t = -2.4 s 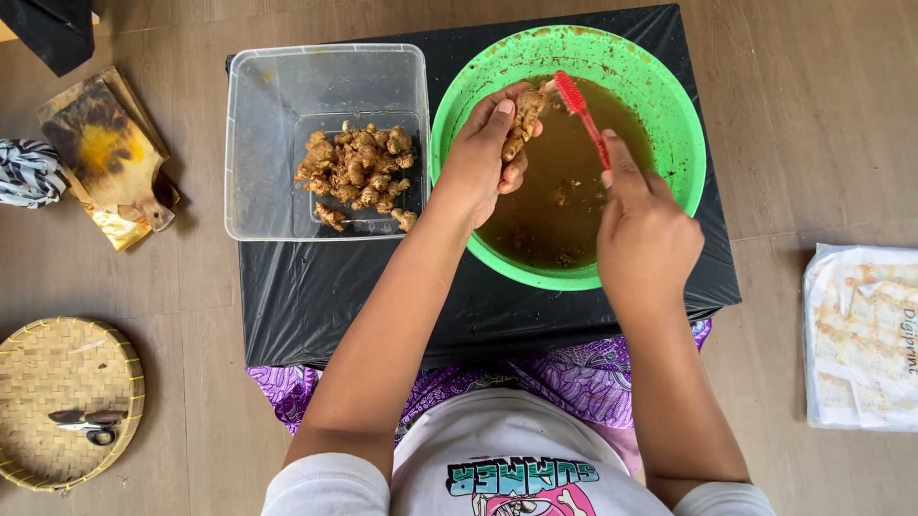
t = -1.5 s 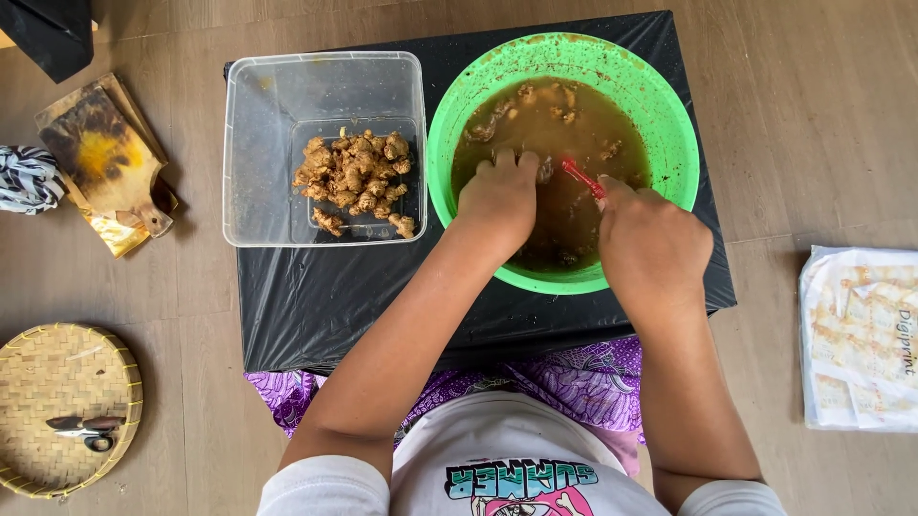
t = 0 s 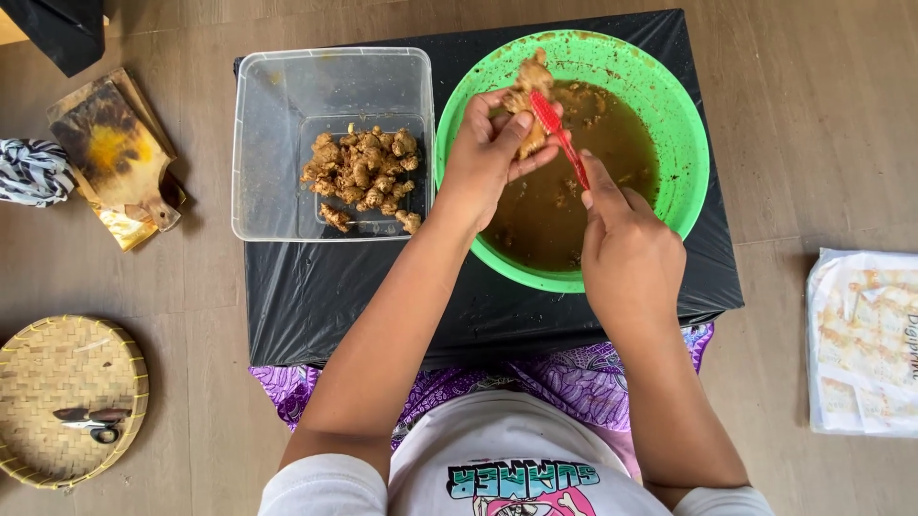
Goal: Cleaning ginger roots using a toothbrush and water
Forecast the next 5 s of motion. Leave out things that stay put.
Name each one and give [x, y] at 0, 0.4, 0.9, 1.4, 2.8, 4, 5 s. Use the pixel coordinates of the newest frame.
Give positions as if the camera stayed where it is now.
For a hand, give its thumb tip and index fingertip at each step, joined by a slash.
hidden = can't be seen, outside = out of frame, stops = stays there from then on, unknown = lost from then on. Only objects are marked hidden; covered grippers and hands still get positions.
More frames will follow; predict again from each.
red toothbrush: [561, 138] [574, 134] [579, 123] [620, 100] [598, 102] [633, 134] [588, 156]
large knobby ginger root: [528, 105] [532, 105] [542, 120] [536, 114] [535, 125] [535, 110] [545, 122]
left hand: [526, 115]/[522, 96] [526, 116]/[525, 96] [535, 127]/[544, 100] [523, 123]/[536, 104] [517, 91]/[568, 126] [532, 123]/[524, 91] [542, 150]/[537, 117]
right hand: [608, 213]/[592, 155] [623, 203]/[605, 147] [626, 195]/[607, 133] [647, 159]/[638, 117] [628, 165]/[620, 121] [678, 196]/[666, 152] [625, 214]/[611, 167]

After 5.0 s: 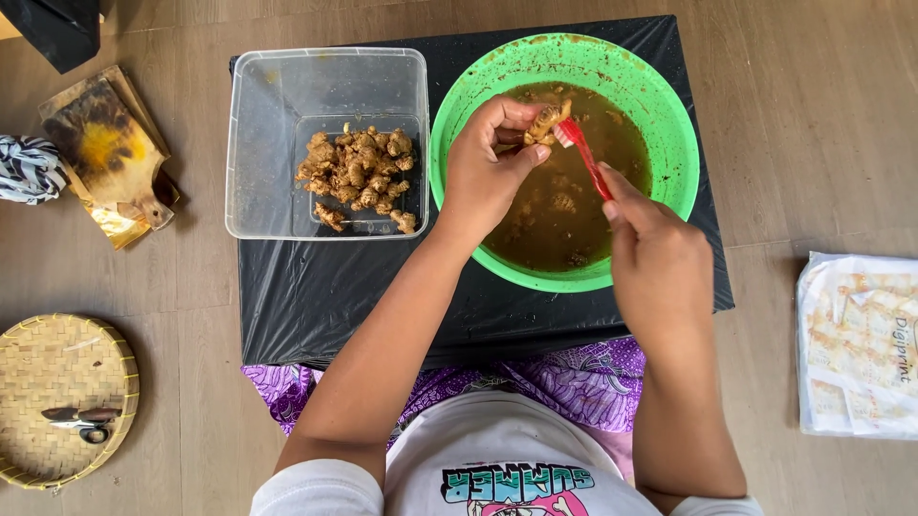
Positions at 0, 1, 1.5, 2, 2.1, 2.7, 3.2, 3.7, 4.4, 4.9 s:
red toothbrush: [588, 159] [576, 122] [582, 120] [555, 121] [568, 114] [590, 134] [582, 179] [619, 137] [560, 138] [589, 107]
large knobby ginger root: [545, 125] [537, 117] [535, 116] [538, 124] [538, 121] [534, 119] [537, 123] [540, 127] [524, 126] [545, 116]
left hand: [542, 153]/[538, 119] [533, 146]/[520, 122] [534, 145]/[516, 122] [540, 146]/[522, 129] [538, 145]/[519, 128] [534, 147]/[520, 120] [504, 190]/[519, 134] [534, 169]/[545, 99] [516, 124]/[539, 115] [533, 143]/[541, 120]
right hand: [624, 218]/[611, 171] [608, 179]/[599, 132] [616, 192]/[604, 138] [596, 197]/[587, 138] [604, 190]/[598, 131] [624, 194]/[616, 147] [610, 205]/[597, 188] [658, 193]/[647, 152] [613, 180]/[600, 139] [621, 155]/[615, 121]

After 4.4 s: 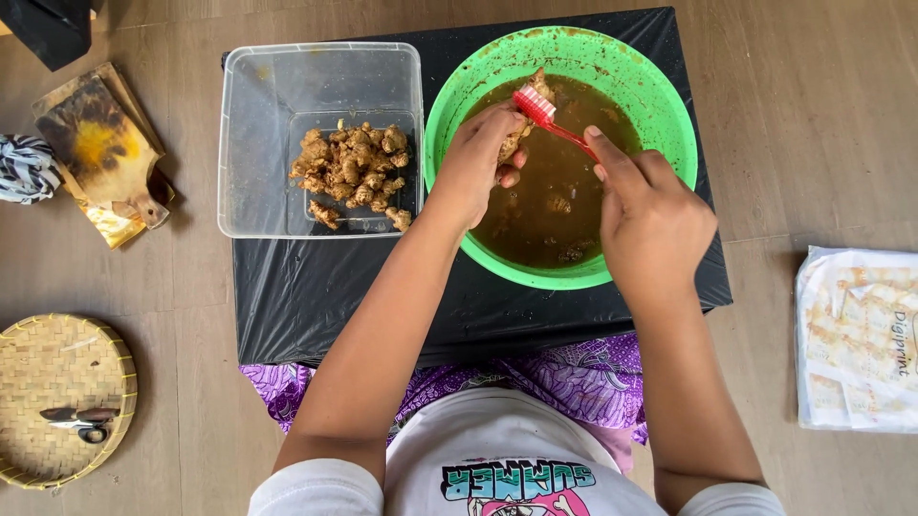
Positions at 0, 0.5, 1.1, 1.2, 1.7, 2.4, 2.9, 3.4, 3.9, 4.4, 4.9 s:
red toothbrush: [559, 130] [588, 98] [563, 146] [554, 137] [541, 120] [554, 130] [545, 156] [544, 141] [573, 127] [559, 137] [548, 121]
large knobby ginger root: [522, 119] [544, 109] [527, 125] [528, 126] [514, 121] [508, 119] [499, 114] [505, 109] [504, 111] [517, 113] [525, 116]
left hand: [514, 117]/[538, 108] [532, 136]/[540, 113] [513, 119]/[539, 105] [515, 119]/[542, 104] [492, 103]/[538, 95] [484, 102]/[518, 82] [477, 104]/[499, 76] [478, 97]/[501, 76] [479, 94]/[503, 75] [511, 114]/[510, 67] [515, 117]/[500, 97]
right hand: [613, 172]/[599, 131] [621, 147]/[614, 112] [601, 192]/[585, 167] [592, 186]/[575, 158] [580, 169]/[570, 133] [594, 178]/[585, 144] [588, 199]/[577, 169] [589, 186]/[581, 147] [616, 174]/[608, 140] [597, 186]/[590, 155] [582, 179]/[580, 140]

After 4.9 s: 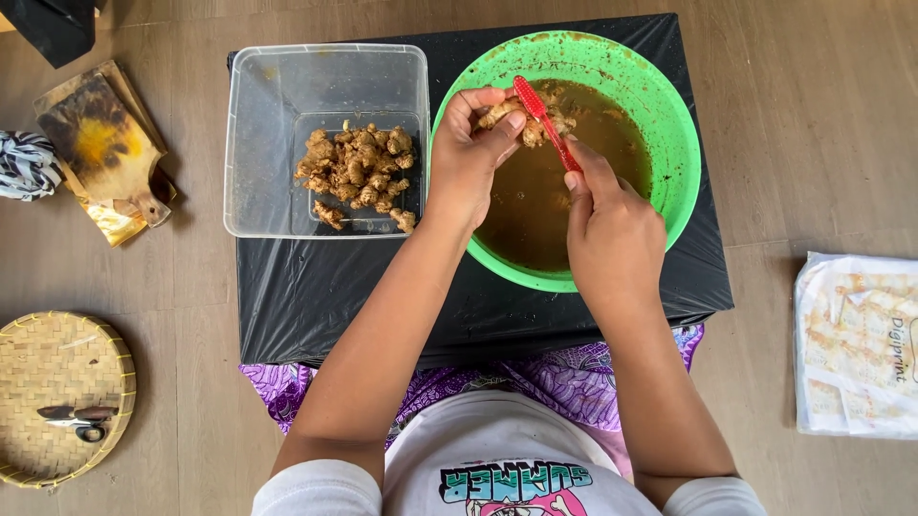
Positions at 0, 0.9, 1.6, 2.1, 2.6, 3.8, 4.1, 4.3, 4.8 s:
red toothbrush: [548, 126] [577, 132] [606, 103] [612, 111] [597, 124] [620, 91] [600, 111] [572, 133] [579, 117]
large knobby ginger root: [525, 120] [526, 121] [539, 116] [554, 171] [537, 100] [549, 99] [544, 111] [533, 106] [532, 111]
left hand: [514, 122]/[501, 101] [518, 126]/[491, 122] [518, 122]/[518, 96] [529, 188]/[531, 157] [538, 130]/[536, 121] [540, 140]/[538, 97] [530, 108]/[544, 105] [519, 103]/[533, 105] [533, 119]/[530, 102]
right hand: [580, 183]/[579, 145] [611, 187]/[605, 150] [621, 159]/[626, 121] [621, 162]/[627, 127] [629, 174]/[619, 158] [639, 155]/[627, 138] [634, 171]/[628, 151] [614, 186]/[609, 167] [614, 170]/[597, 157]

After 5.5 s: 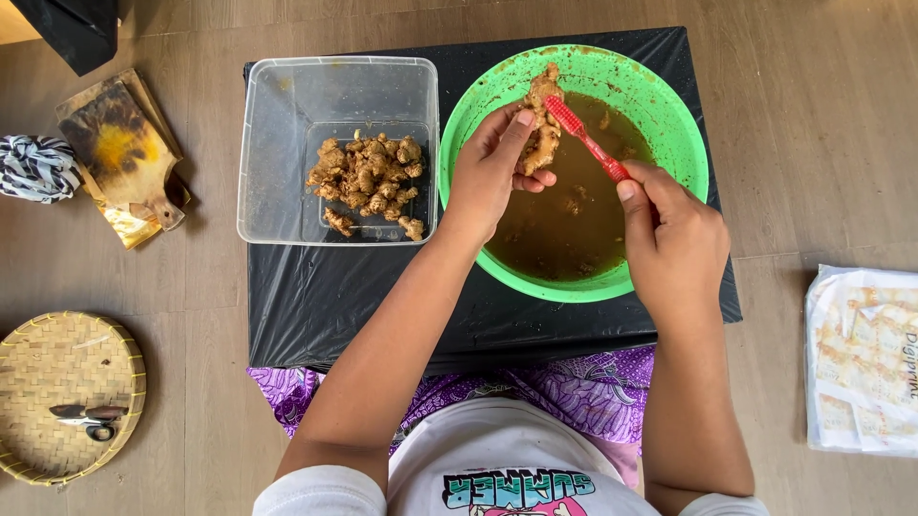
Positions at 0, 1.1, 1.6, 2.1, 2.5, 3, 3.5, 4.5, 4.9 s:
red toothbrush: [588, 142] [587, 146] [583, 148] [588, 84] [587, 72] [575, 88] [562, 87] [598, 66] [589, 70]
large knobby ginger root: [542, 120] [541, 121] [539, 123] [555, 129] [566, 135] [567, 137] [568, 137] [516, 108] [515, 117]
left hand: [524, 116]/[533, 112] [527, 115]/[537, 127] [527, 117]/[534, 126] [542, 124]/[545, 123] [555, 132]/[554, 121] [551, 131]/[559, 125] [562, 136]/[564, 131] [557, 136]/[538, 130] [556, 133]/[531, 130]
right hand: [629, 184]/[622, 172] [624, 185]/[621, 174] [623, 190]/[618, 181] [575, 148]/[579, 131] [575, 138]/[577, 154] [580, 143]/[589, 164] [584, 145]/[596, 151] [580, 134]/[570, 124] [572, 132]/[566, 113]

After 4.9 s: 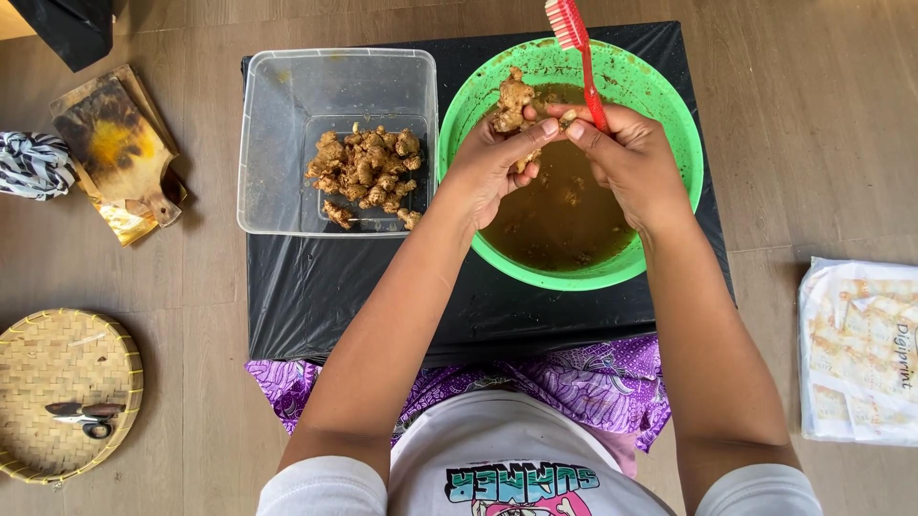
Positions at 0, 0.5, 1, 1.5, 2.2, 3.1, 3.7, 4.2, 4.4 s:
red toothbrush: [587, 64] [604, 167] [588, 151] [580, 149] [597, 178] [593, 144] stops
large knobby ginger root: [514, 112] [555, 146] [497, 103] [499, 105] [542, 143] [511, 116] [538, 149] [504, 129] [498, 123]
small ginger nub: [567, 120] [554, 124] [542, 127] [547, 130] hidden [554, 137] [552, 176] [551, 150] [548, 147]
left hand: [554, 128]/[529, 125] [526, 185]/[532, 160] [533, 129]/[517, 125] [537, 133]/[519, 123] [539, 186]/[527, 163] [544, 137]/[525, 133] [539, 181]/[525, 170] [535, 161]/[528, 113] [535, 160]/[515, 145]
right hand: [571, 127]/[564, 108] [647, 191]/[640, 174] [632, 206]/[625, 175] [625, 209]/[614, 175] [633, 218]/[623, 198] [630, 200]/[616, 167] stops

